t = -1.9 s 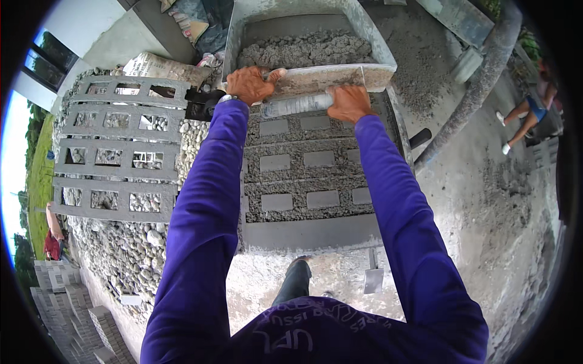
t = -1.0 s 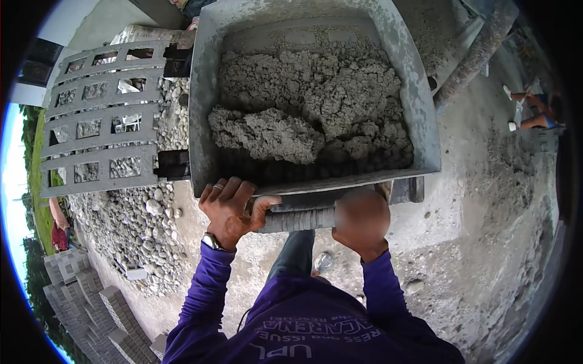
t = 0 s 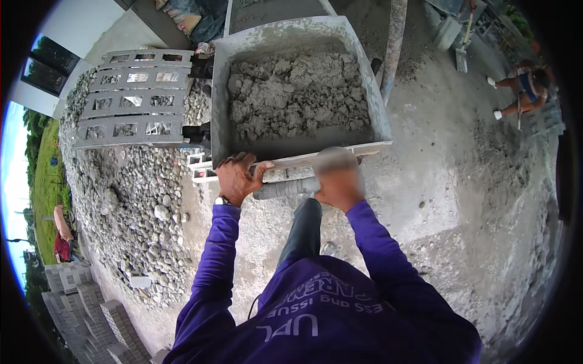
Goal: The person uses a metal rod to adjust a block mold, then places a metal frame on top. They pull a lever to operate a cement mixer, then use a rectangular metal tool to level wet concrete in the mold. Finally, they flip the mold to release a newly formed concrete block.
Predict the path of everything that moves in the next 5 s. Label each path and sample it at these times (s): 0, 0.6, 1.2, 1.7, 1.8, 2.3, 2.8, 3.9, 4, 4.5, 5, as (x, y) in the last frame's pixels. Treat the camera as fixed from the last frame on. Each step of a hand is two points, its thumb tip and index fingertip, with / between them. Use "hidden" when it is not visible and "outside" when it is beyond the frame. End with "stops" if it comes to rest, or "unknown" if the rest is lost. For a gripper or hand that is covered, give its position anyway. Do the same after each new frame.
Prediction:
metal concrete feed box with handle: (299, 96) (297, 86) (298, 79) (299, 79) (296, 78) (297, 83) (283, 25) (296, 80) (289, 53) (284, 30) (296, 89)
left hand: (271, 163)/(253, 163) (262, 137)/(243, 135) (269, 129)/(249, 125) (267, 131)/(248, 128) (267, 130)/(247, 126) (268, 141)/(251, 140) (264, 47)/(248, 50) (270, 129)/(252, 133) (265, 84)/(249, 86) (260, 67)/(241, 73) (272, 142)/(253, 143)
right hand: (324, 189)/(323, 177) (318, 156)/(315, 150) (321, 153)/(319, 139) (321, 154)/(318, 141) (321, 154)/(318, 140) (324, 164)/(322, 150) (310, 66)/(307, 58) (324, 157)/(322, 145) (318, 107)/(315, 95) (313, 89)/(312, 84) (328, 165)/(325, 154)

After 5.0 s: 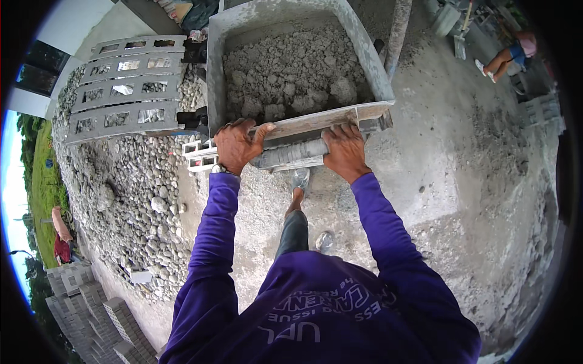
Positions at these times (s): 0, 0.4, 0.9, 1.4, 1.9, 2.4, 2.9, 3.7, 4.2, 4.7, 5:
metal concrete feed box with handle: (297, 73) (287, 43) (278, 0) (301, 69) (284, 34) outside (299, 74) (289, 72) (270, 2) outside outside
hinged metal mold frame with rectangular holes: (128, 86) (128, 86) (128, 86) (128, 86) (128, 86) (128, 86) (128, 86) (128, 86) (128, 86) (128, 86) (126, 116)
left hand: (273, 128)/(253, 130) (267, 93)/(249, 99) (259, 36)/(240, 43) (274, 131)/(253, 132) (264, 82)/(247, 86) (261, 31)/(240, 38) (273, 134)/(252, 133) (270, 136)/(251, 138) (261, 39)/(244, 43) (97, 95)/(98, 104) (82, 155)/(76, 153)
right hand: (331, 151)/(328, 140) (325, 121)/(322, 109) (311, 56)/(307, 52) (331, 156)/(328, 143) (319, 107)/(318, 94) (310, 53)/(306, 48) (327, 158)/(324, 146) (324, 161)/(325, 147) (310, 63)/(306, 51) (290, 2)/outside (219, 101)/(211, 89)

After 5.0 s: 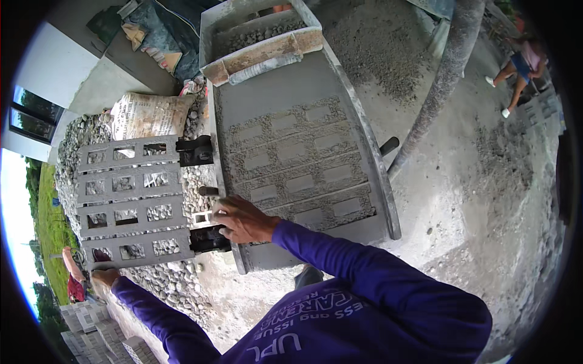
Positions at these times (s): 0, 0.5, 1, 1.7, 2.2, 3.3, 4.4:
hinged metal mold frame with rectangular holes: (133, 202) (140, 177) (294, 162) (294, 176) (295, 174) (294, 169) (116, 209)
left hand: (100, 255)/(93, 251) (86, 266)/(83, 239) (373, 183)/(370, 173) (375, 183)/(367, 186) (374, 184)/(365, 180) (374, 179)/(364, 178) (58, 263)/(57, 233)
right hand: (230, 226)/(219, 213) (384, 267)/(388, 259) (393, 281)/(397, 277) (298, 76)/(307, 75) (300, 89)/(316, 96) (344, 74)/(341, 89) unknown

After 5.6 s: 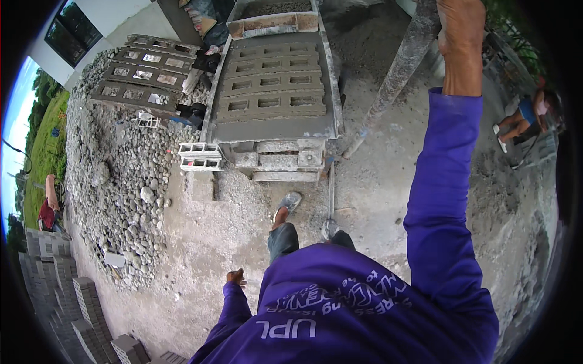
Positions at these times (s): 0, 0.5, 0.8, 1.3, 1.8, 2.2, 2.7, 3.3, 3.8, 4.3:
long metal lever pole: (401, 73) (376, 238) (360, 280) (345, 312) (350, 258) (347, 244) (347, 244) (342, 236) (342, 238) (343, 225)
thin flat metal rod: (252, 130) (252, 130) (252, 130) (252, 130) (252, 130) (252, 130) (252, 130) (242, 153) (258, 128) (212, 107)
left hand: (241, 267)/(241, 271) (240, 311)/(243, 311) (237, 290)/(240, 288) (359, 350)/(351, 345) (352, 354)/(354, 352) (270, 228)/(266, 228) (226, 178)/(223, 178) (180, 172)/(187, 164) (190, 151)/(196, 153) (185, 185)/(189, 187)

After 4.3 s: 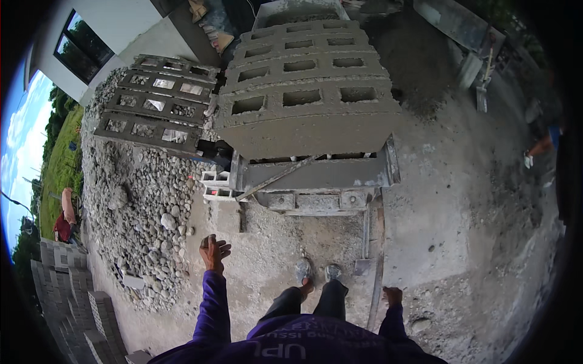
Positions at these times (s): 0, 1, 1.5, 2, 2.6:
pair of fresh hollow concrete blocks: (299, 38) (303, 64) (304, 65) (297, 43) (319, 62)
left hand: (211, 234)/(214, 235) (226, 91)/(237, 98) (227, 103)/(237, 107) (218, 59)/(224, 59) (205, 73)/(222, 76)
right hand: (384, 289)/(386, 292) (398, 97)/(392, 107) (405, 112)/(397, 121) (407, 44)/(395, 46) (458, 74)/(439, 72)

